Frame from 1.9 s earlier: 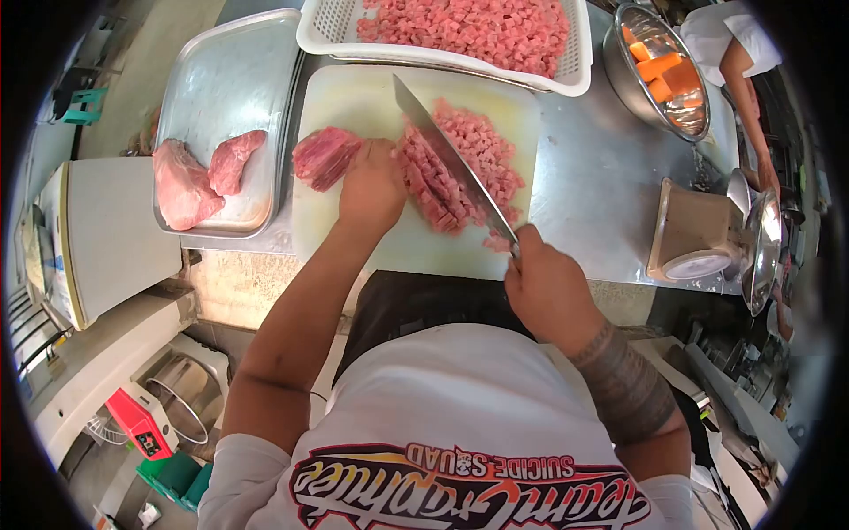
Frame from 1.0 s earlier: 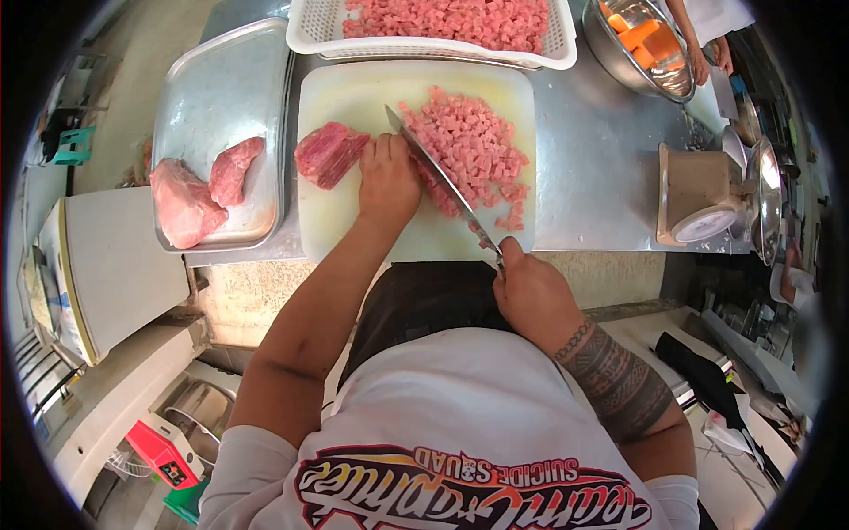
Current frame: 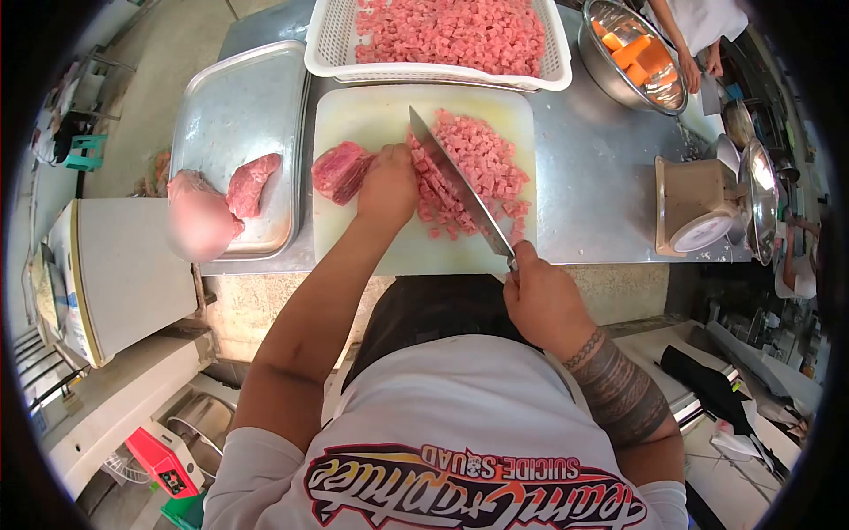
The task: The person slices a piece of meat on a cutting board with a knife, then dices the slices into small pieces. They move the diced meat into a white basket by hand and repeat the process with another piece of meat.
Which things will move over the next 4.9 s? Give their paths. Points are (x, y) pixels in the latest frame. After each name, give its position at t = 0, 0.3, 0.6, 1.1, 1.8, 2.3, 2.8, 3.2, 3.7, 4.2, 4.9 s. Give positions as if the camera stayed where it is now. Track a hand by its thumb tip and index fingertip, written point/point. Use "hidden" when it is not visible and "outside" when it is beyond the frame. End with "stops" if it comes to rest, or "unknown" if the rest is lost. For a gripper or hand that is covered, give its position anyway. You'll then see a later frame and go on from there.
steel cleaver with wooden handle: (462, 185) (452, 187) (443, 183) (433, 165) (447, 205) (425, 170) (412, 166) (403, 157) (462, 161) (540, 162) (482, 243)
left hand: (404, 168)/(404, 154) (408, 170)/(409, 158) (409, 173)/(408, 160) (408, 172)/(410, 157) (405, 187)/(408, 172) (398, 198)/(404, 186) (409, 212)/(414, 207) (404, 213)/(411, 211) (379, 230)/(378, 210) (483, 234)/(483, 218) (417, 237)/(413, 233)
right hand: (513, 278)/(521, 266) (503, 281)/(510, 268) (501, 275)/(506, 259) (490, 252)/(492, 233) (501, 298)/(509, 282) (471, 257)/(479, 239) (451, 255)/(461, 236) (439, 242)/(448, 226) (498, 262)/(506, 246) (551, 260)/(560, 253) (548, 297)/(556, 285)

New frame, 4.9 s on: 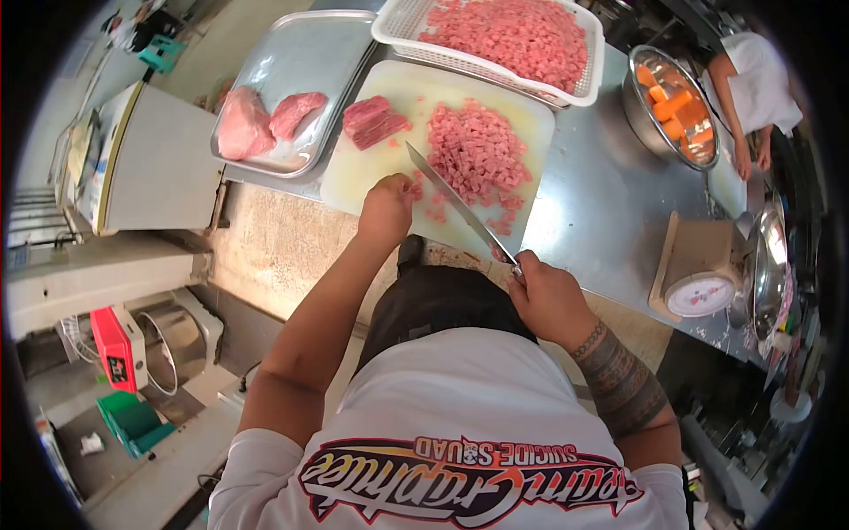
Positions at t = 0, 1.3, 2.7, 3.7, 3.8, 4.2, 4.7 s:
steel cleaver with wooden handle: (463, 208) (489, 150) (558, 206) (512, 107) (516, 74) (562, 214) (537, 147)
batch of diced pink meat: (475, 155) (486, 161) (469, 160) (496, 73) (500, 42) (465, 118) (477, 138)
left hand: (413, 195)/(410, 190) (492, 230)/(523, 191) (451, 239)/(464, 167) (538, 135)/(531, 72) (541, 90)/(532, 34) (445, 59)/(435, 38) (483, 135)/(489, 123)
right hand: (512, 280)/(525, 273) (552, 228)/(555, 215) (553, 266)/(550, 259) (505, 173)/(501, 175) (517, 134)/(512, 138) (554, 283)/(556, 278) (559, 209)/(564, 204)

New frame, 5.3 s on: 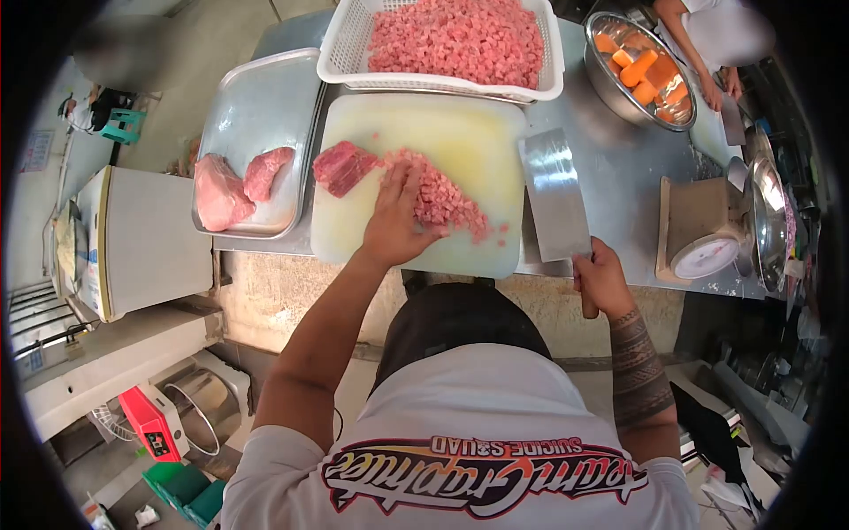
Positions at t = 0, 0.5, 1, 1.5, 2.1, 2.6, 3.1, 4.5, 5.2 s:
steel cleaver with wooden handle: (554, 196) (457, 197) (464, 82) (556, 240) (539, 217) (538, 186) (523, 187) (532, 204) (445, 155)
batch of diced pink meat: (438, 196) (443, 190) (445, 20) hidden hidden hidden hidden hidden hidden
left hand: (445, 235)/(419, 167) (486, 232)/(461, 182) (474, 39)/outside (441, 181)/(409, 133) (433, 114)/(410, 92) (474, 193)/(485, 160) (471, 201)/(473, 166) (459, 183)/(450, 150) (448, 129)/(437, 92)
right hand: (572, 255)/(569, 251) (470, 268)/(471, 263) (486, 120)/(483, 120) (562, 301)/(560, 294) (546, 281)/(544, 274) (546, 245)/(545, 244) (549, 245)/(545, 236) (557, 263)/(558, 255) (459, 228)/(461, 220)

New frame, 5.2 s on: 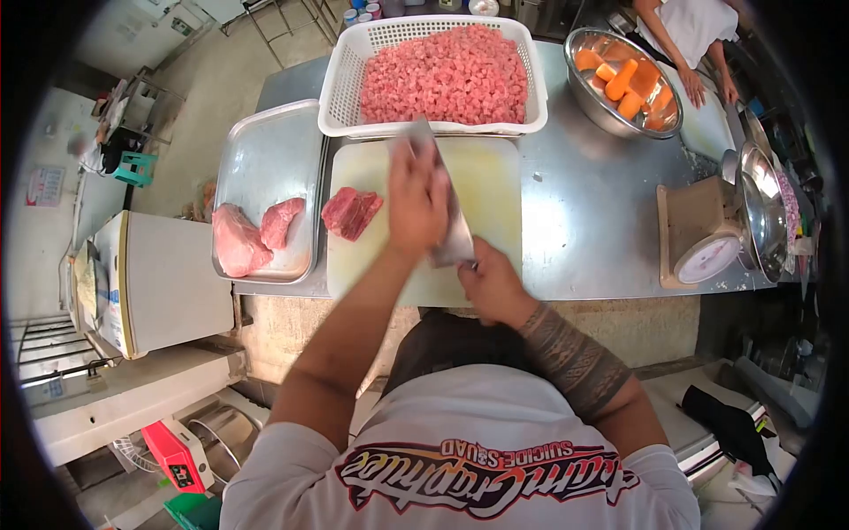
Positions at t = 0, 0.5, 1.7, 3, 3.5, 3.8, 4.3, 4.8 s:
steel cleaver with wooden handle: (442, 199) (538, 244) (546, 212) (448, 235) (430, 234) (404, 199) (400, 199) (408, 214)
dark red piece of meat: (352, 212) (352, 212) (348, 212) (408, 222) (409, 222) (410, 217) stops
left hand: (442, 176)/(427, 141) (401, 220)/(400, 216) (332, 192)/(341, 193) (408, 232)/(399, 207) (405, 225)/(402, 207) (406, 225)/(400, 207) (407, 228)/(399, 205) (406, 228)/(397, 200)
right hand: (460, 265)/(462, 258) (553, 306)/(553, 300) (538, 262)/(536, 257) (497, 310)/(502, 298) (485, 325)/(488, 306) (453, 267)/(453, 257) (457, 278)/(459, 266) (461, 287)/(462, 275)

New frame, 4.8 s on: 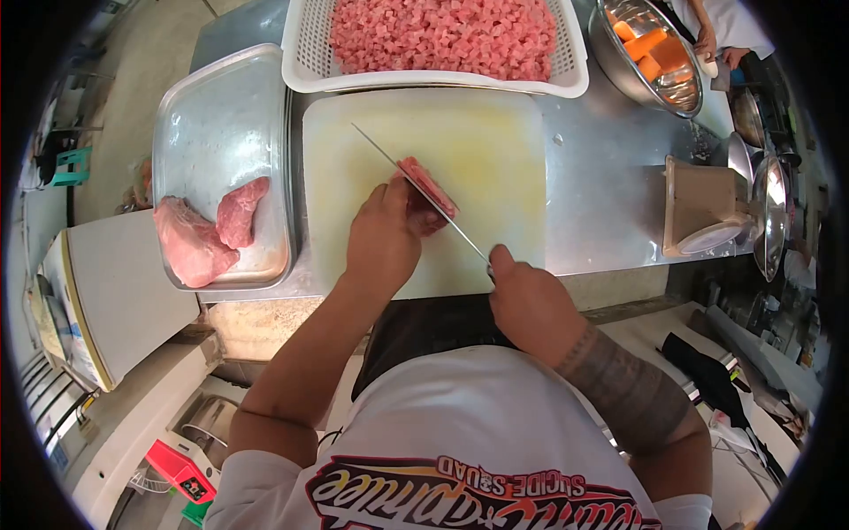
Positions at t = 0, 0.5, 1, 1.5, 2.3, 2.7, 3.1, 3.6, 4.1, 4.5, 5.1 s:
steel cleaver with wooden handle: (424, 196) (418, 184) (410, 190) (436, 214) (391, 177) (450, 252) (410, 215) (386, 181) (455, 258) (425, 232) (369, 179)
left hand: (421, 214)/(408, 177) (415, 214)/(406, 193) (417, 218)/(406, 196) (412, 222)/(401, 200) (414, 226)/(400, 206) (410, 224)/(403, 208) (408, 223)/(404, 208) (412, 223)/(404, 213) (403, 221)/(398, 208) stops
right hand: (501, 289)/(502, 275) (500, 287)/(505, 273) (482, 278)/(485, 261) (522, 326)/(524, 304) (463, 261)/(464, 236) (525, 358)/(532, 343) (487, 316)/(491, 302) (458, 263)/(460, 246) (531, 361)/(536, 342) (501, 335)/(504, 317) (440, 256)/(441, 238)

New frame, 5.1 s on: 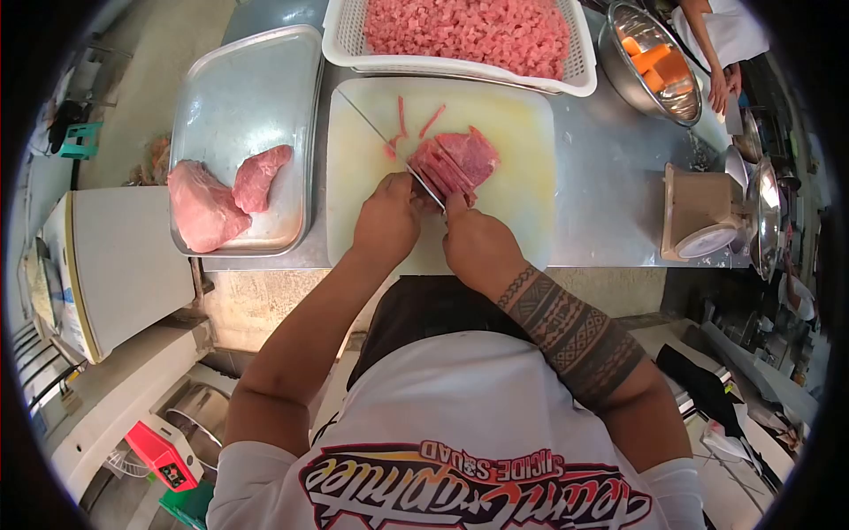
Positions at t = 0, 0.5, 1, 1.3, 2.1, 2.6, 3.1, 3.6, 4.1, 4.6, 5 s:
steel cleaver with wooden handle: (394, 151) (486, 148) (451, 204) (444, 198) (508, 152) (547, 204) (543, 196) (552, 188) stops
left hand: (420, 200)/(414, 186) (422, 202)/(427, 184) (400, 206)/(400, 197) (413, 197)/(413, 190) (385, 218)/(415, 208) (384, 219)/(400, 208) (432, 143)/(446, 130) (442, 124)/(427, 114) (458, 127)/(464, 121) (397, 139)/(386, 136) (487, 138)/(490, 137)
right hand: (455, 229)/(457, 212) (527, 272)/(536, 250) (516, 298)/(523, 286) (505, 286)/(513, 273) (544, 281)/(553, 262) (542, 296)/(554, 282) (538, 287)/(550, 273) (540, 280)/(553, 266) (539, 281)/(553, 266) (544, 275)/(557, 262) (544, 275)/(555, 270)

